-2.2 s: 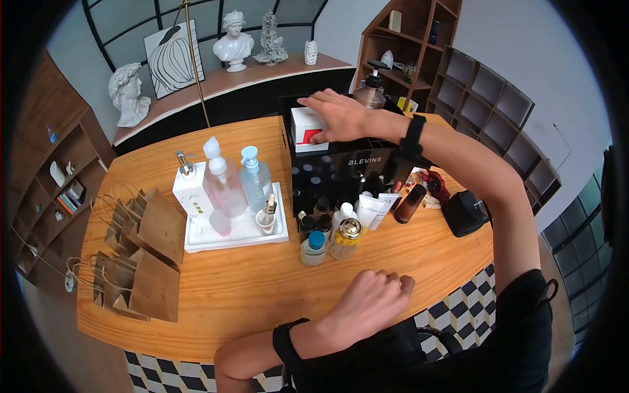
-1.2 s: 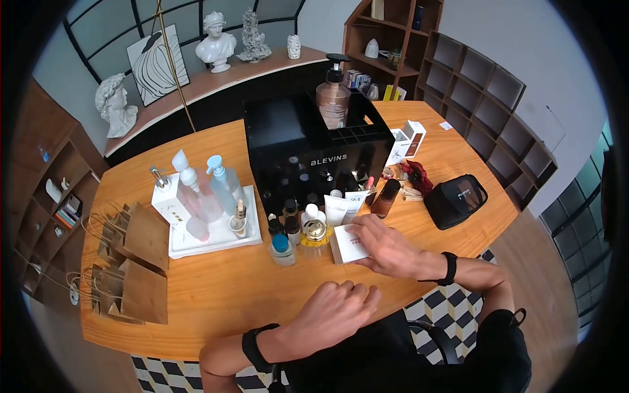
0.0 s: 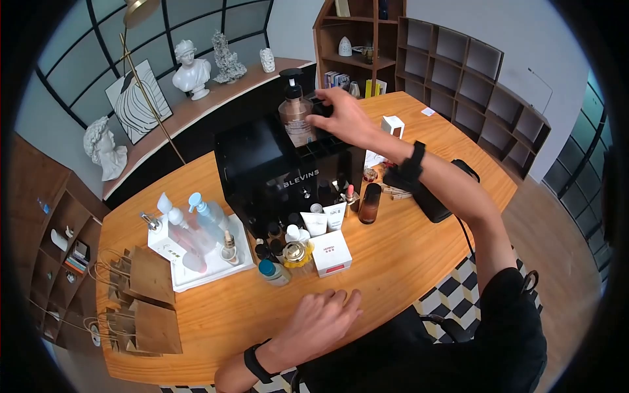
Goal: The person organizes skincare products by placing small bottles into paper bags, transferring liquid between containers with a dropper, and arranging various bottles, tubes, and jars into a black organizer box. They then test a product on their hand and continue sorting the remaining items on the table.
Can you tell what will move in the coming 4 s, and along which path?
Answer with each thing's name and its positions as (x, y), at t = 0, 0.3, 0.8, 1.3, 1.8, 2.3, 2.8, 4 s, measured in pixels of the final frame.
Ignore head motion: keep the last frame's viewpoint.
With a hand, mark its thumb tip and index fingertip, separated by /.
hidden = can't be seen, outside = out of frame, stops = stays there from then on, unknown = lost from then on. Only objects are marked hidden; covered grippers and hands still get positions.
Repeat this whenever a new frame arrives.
pinkish bottle with black pump: (297, 116) (299, 115) (386, 179) (364, 224) stops
brown paper bag: (153, 327) (153, 327) (153, 327) (153, 327) (153, 327) (153, 327) (153, 327) (166, 339)
left hand: (360, 313)/(352, 296) (355, 315)/(349, 298) (358, 316)/(353, 298) (357, 315)/(352, 297) (360, 313)/(353, 298) (362, 336)/(372, 313) (282, 378)/(277, 365) (173, 359)/(173, 363)
right hand: (308, 120)/(317, 94) (294, 123)/(306, 88) (389, 196)/(391, 145) (368, 241)/(372, 206) (386, 263)/(386, 250) (368, 310)/(374, 301) (320, 361)/(305, 344) (233, 359)/(232, 345)

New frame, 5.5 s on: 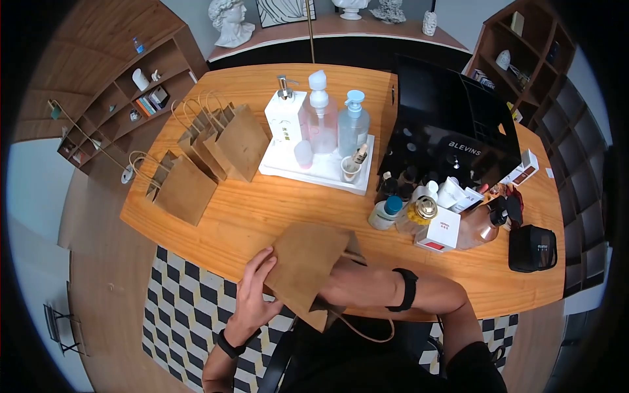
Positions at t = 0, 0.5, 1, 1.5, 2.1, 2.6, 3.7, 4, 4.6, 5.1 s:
brown paper bag: (310, 270) (271, 259) (204, 236) (232, 232) (238, 242) stops
brown paper bag: (183, 188) (183, 188) (183, 188) (183, 188) (183, 188) (183, 188) (164, 200) (231, 248) (306, 289) (312, 293)
small bottle with pink cap: hidden (317, 265) (302, 201) (297, 190) (303, 186) (293, 178) stops
left hand: (287, 287)/(276, 258) (251, 279)/(238, 259) (202, 268)/(196, 251) (248, 264)/(231, 237) (257, 270)/(235, 250) (255, 268)/(234, 250) (168, 224)/(171, 236) (220, 279)/(218, 279) (285, 306)/(276, 271) (288, 302)/(278, 271)
right hand: (312, 292)/(294, 281) (340, 282)/(330, 261) (311, 214)/(315, 196) (299, 204)/(302, 181) (303, 198)/(303, 169) (294, 187)/(297, 159) (301, 245)/(315, 231) (298, 263)/(289, 243) (335, 300)/(313, 288) (315, 312)/(290, 295)

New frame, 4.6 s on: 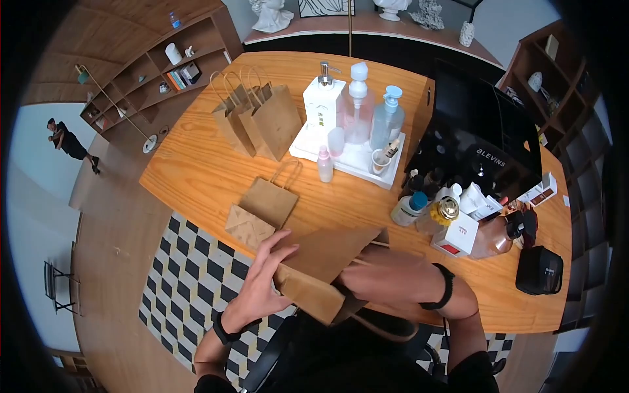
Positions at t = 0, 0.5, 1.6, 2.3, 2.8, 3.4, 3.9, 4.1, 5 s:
brown paper bag: (324, 270) (330, 275) (257, 213) (256, 207) (260, 212) (259, 217) stops
brown paper bag: (272, 123) (272, 123) (272, 123) (272, 123) (272, 123) (272, 123) (274, 122) (275, 122) (324, 263)
small bottle with pink cap: hidden hidden (353, 199) (343, 180) (339, 172) stops
left hand: (298, 287)/(296, 250) (302, 284)/(299, 249) (272, 237)/(264, 217) (275, 231)/(245, 199) (276, 241)/(252, 206) (256, 205)/(232, 173) (265, 137)/(253, 142) (261, 127)/(256, 139) (294, 288)/(292, 286)
right hand: (350, 286)/(331, 271) (328, 295)/(307, 274) (359, 198)/(360, 190) (357, 184)/(348, 167) (352, 177)/(342, 152) (358, 189)/(355, 169) (355, 211)/(365, 195) (355, 215)/(368, 197) (384, 251)/(365, 244)

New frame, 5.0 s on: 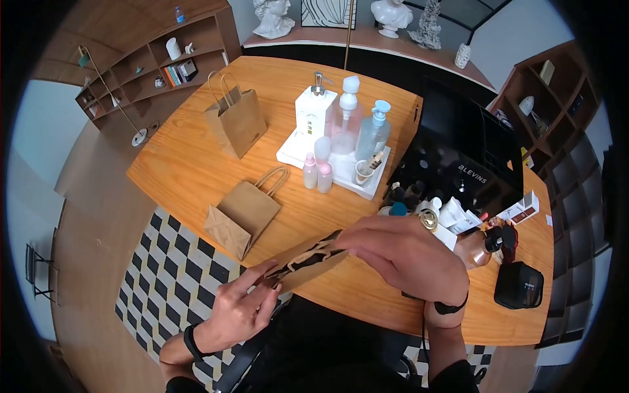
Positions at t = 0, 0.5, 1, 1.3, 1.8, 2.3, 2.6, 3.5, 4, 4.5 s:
brown paper bag: (303, 263) (304, 261) (321, 261) (314, 259) (316, 261) (263, 222) (258, 250) (243, 212) (248, 212) (249, 210)
frosted squeeze tube: hidden hidden hidden hidden hidden (350, 230) (316, 245) (331, 227) (339, 193) (347, 193)
left hand: (272, 288)/(271, 286) (280, 291)/(273, 268) (298, 287)/(299, 255) (299, 284)/(295, 249) (298, 280)/(299, 245) (261, 257)/(261, 247) (265, 264)/(262, 245) (250, 233)/(238, 213) (259, 245)/(229, 197) (265, 237)/(234, 198)
right hand: (362, 254)/(343, 246) (347, 286)/(317, 259) (329, 295)/(312, 279) (317, 285)/(296, 267) (328, 292)/(312, 273) (373, 240)/(359, 219) (336, 247)/(316, 233) (349, 234)/(331, 215) (345, 204)/(339, 179) (349, 193)/(350, 183)

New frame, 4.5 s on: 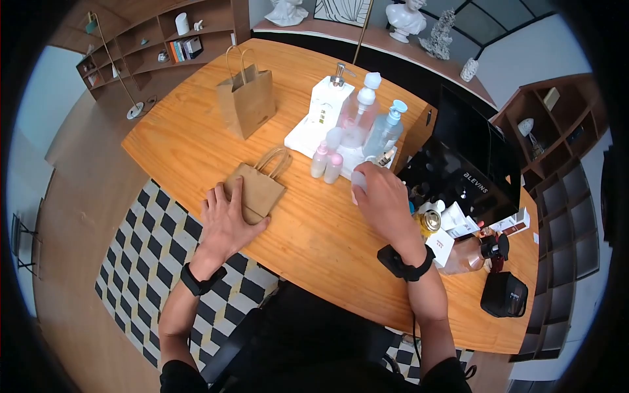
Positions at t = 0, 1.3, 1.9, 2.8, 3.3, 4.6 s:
brown paper bag: (247, 101) (247, 101) (251, 101) (325, 254) (332, 266) (173, 170)
left hand: (267, 222)/(237, 179) (258, 209)/(229, 157) (240, 112)/(229, 117) (274, 282)/(284, 264) (291, 281)/(299, 236) (158, 196)/(156, 184)
right hand: (360, 186)/(362, 176) (396, 183)/(409, 172) (391, 201)/(406, 193) (345, 272)/(325, 255) (332, 279)/(315, 265) (353, 214)/(358, 195)

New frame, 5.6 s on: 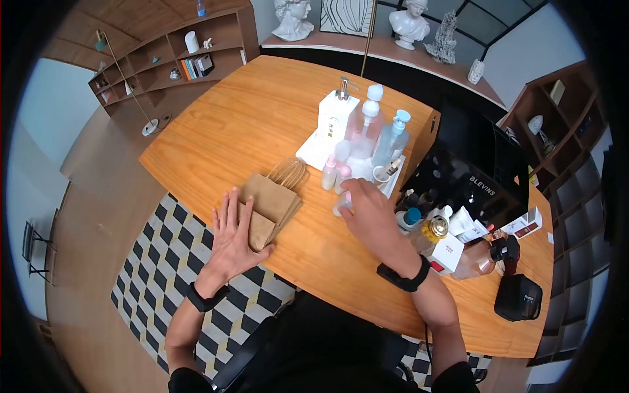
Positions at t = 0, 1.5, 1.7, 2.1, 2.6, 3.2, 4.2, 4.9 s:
brown paper bag: (267, 206) (316, 228) stops
frosted squeeze tube: (342, 151) (342, 151) (342, 151) (346, 150) (334, 176) (335, 193) hidden (455, 225)
paper cup with dropper: (381, 176) (381, 176) (381, 176) (381, 176) (381, 176) (381, 176) (384, 177) (374, 218)
left hand: (266, 247)/(251, 197) (269, 166)/(264, 156) (321, 138)/(317, 129) (340, 147)/(337, 139) (312, 171)/(311, 159) (313, 185)/(312, 177) (381, 184)/(379, 160) (369, 227)/(369, 201)
right hand: (344, 209)/(346, 190) (446, 189)/(453, 183) (467, 192)/(472, 189) (483, 203)/(490, 190) (475, 211)/(484, 196) (479, 213)/(486, 194) (511, 223)/(517, 202) (501, 232)/(510, 208)

